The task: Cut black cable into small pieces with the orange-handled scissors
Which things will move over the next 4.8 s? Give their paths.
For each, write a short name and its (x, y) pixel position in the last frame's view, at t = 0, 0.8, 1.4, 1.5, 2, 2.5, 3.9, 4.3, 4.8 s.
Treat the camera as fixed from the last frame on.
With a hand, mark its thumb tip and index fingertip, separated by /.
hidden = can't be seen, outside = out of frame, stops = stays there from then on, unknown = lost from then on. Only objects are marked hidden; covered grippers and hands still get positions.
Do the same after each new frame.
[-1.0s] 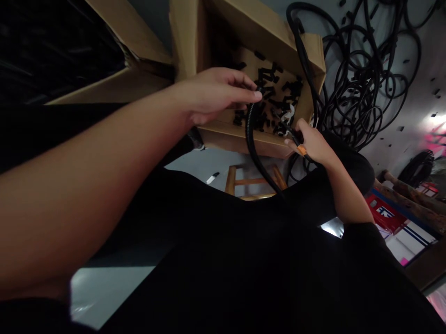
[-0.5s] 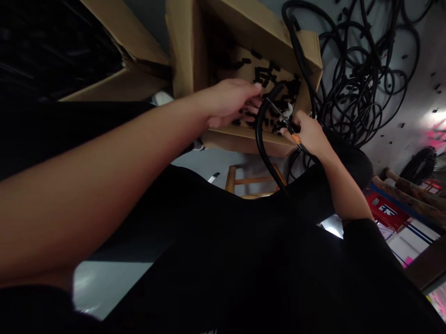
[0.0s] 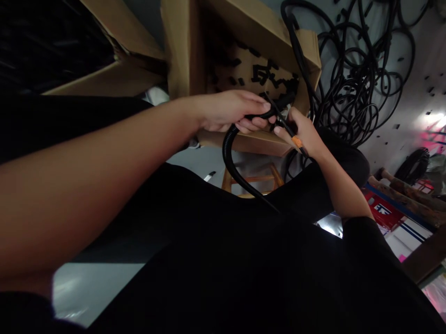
orange-handled scissors: (288, 130) (286, 139) (292, 118) (292, 119) (278, 168) (272, 140) (279, 136) stops
long black cable: (227, 153) (261, 132) (267, 137) (256, 145) (228, 203) (231, 162) (225, 157) (227, 149) (233, 152)
left hand: (273, 107)/(267, 117) (268, 94)/(258, 95) (277, 81)/(273, 91) (278, 77)/(272, 94) (271, 167)/(258, 175) (273, 129)/(261, 129) (273, 127)/(260, 129) (259, 114)/(256, 115) (262, 123)/(263, 114)
right hand: (264, 132)/(283, 126) (275, 140)/(284, 133) (277, 114)/(292, 116) (276, 115)/(293, 118) (258, 171)/(277, 160) (269, 143)/(275, 135) (274, 139)/(278, 136) (272, 139)/(280, 139) (269, 143)/(275, 138)

